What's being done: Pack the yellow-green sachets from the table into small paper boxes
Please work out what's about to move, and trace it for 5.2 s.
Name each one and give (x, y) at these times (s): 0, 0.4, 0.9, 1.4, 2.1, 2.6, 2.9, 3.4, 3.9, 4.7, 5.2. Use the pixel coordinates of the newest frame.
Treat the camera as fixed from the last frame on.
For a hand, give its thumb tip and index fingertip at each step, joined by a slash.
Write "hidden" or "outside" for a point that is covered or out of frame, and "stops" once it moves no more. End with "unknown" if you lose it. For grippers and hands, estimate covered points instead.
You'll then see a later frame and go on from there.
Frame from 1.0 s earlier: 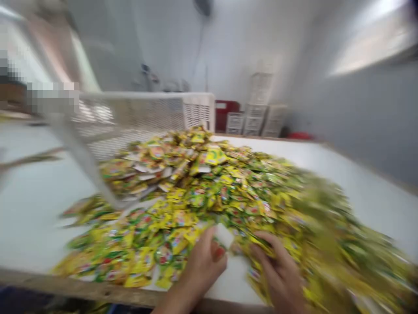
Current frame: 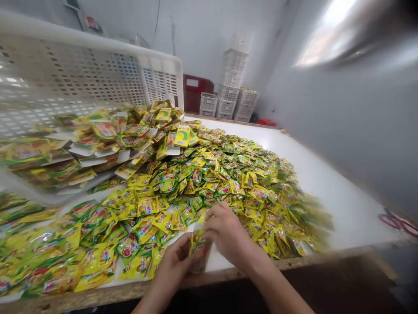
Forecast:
green sachet bunch: hidden hidden hidden hidden hidden hidden hidden (186, 215) (182, 217) (191, 220) (197, 222)
left hand: (205, 251)/(205, 237) (203, 258)/(207, 242) (194, 248)/(202, 240) (194, 242)/(196, 234) (197, 248)/(200, 237) (202, 248)/(204, 232) (204, 249)/(206, 235) unknown
right hand: (204, 233)/(204, 238) (196, 259)/(192, 256) (213, 241)/(209, 229) (202, 237)/(199, 233) (204, 248)/(207, 238) (206, 245)/(204, 238) (208, 246)/(204, 241) (194, 217)/(187, 211) (190, 227)/(183, 217) (193, 224)/(192, 217) unknown

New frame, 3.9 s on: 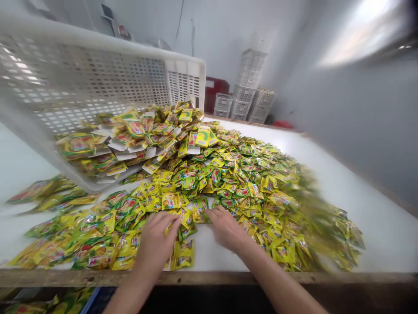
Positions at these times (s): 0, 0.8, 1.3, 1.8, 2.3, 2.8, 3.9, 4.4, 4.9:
small yellow-green paper box: hidden hidden (59, 139) (185, 206) (223, 236) (225, 247) (225, 252) hidden hidden
green sachet bunch: (202, 213) (212, 217) (218, 219) (224, 221) (232, 224) hidden hidden hidden hidden
yellow sachet bunch: hidden hidden hidden hidden hidden hidden hidden (225, 216) (243, 212)
left hand: (188, 218)/(185, 220) (209, 223)/(210, 219) (115, 151)/(104, 138) (182, 211)/(181, 188) (229, 240)/(225, 220) (226, 239)/(227, 233) (220, 251)/(226, 244) unknown
right hand: (210, 223)/(203, 213) (213, 220)/(212, 213) unknown

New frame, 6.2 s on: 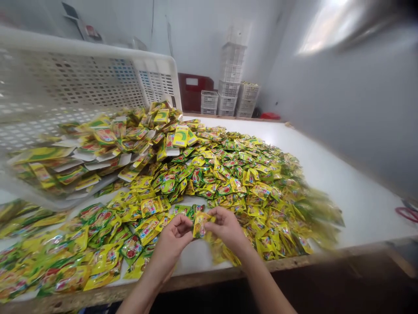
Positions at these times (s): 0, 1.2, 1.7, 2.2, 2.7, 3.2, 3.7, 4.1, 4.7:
small yellow-green paper box: hidden hidden (103, 180) (196, 243) (195, 252) (196, 256) (196, 258) (195, 257) (198, 255)
yellow sachet bunch: (202, 224) (203, 231) (213, 228) (224, 225) (203, 229) (198, 231) (196, 237) (195, 237) hidden
left hand: (198, 228)/(192, 223) (170, 204)/(172, 205) (107, 174)/(111, 175) (205, 244)/(200, 238) (202, 246)/(191, 230) (203, 251)/(201, 242) (202, 252)/(201, 244) (197, 242)/(200, 246) (193, 244)/(201, 238)
right hand: (203, 224)/(207, 218) (196, 231)/(205, 239) unknown

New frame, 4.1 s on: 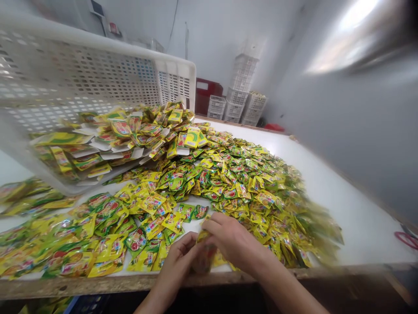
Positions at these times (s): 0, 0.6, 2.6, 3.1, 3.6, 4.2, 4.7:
green sachet bunch: (201, 212) (201, 212) (206, 205) (209, 224) (201, 224) stops
right hand: (210, 239)/(204, 234) (218, 240)/(214, 236) (203, 213)/(203, 205) (211, 231)/(209, 220) (206, 222)/(210, 224) stops

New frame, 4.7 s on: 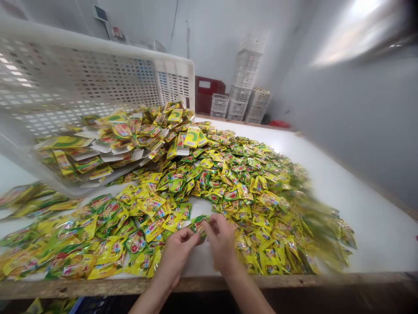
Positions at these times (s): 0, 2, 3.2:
small yellow-green paper box: hidden (202, 233) (208, 241)
green sachet bunch: (199, 225) (223, 228) (213, 231)
left hand: (202, 232)/(197, 243) (209, 253)/(208, 237) (209, 240)/(206, 231)
right hand: (206, 222)/(209, 224) (218, 224)/(220, 218) (218, 231)/(210, 229)

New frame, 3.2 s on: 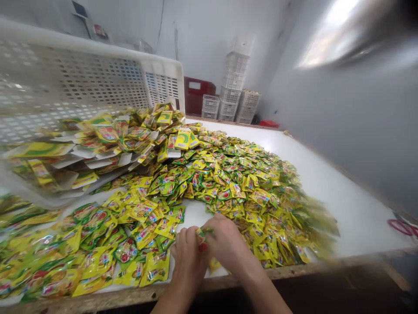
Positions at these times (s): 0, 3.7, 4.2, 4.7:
small yellow-green paper box: hidden hidden (53, 181) (192, 247)
green-yellow sachet bunch: hidden (189, 278) (198, 258) (208, 236)
left hand: (203, 243)/(200, 234) (125, 210)/(132, 207) (88, 184)/(91, 188) (199, 250)/(201, 241)
right hand: (211, 233)/(203, 231) (198, 278)/(187, 278) (162, 212)/(159, 207) (203, 245)/(198, 238)

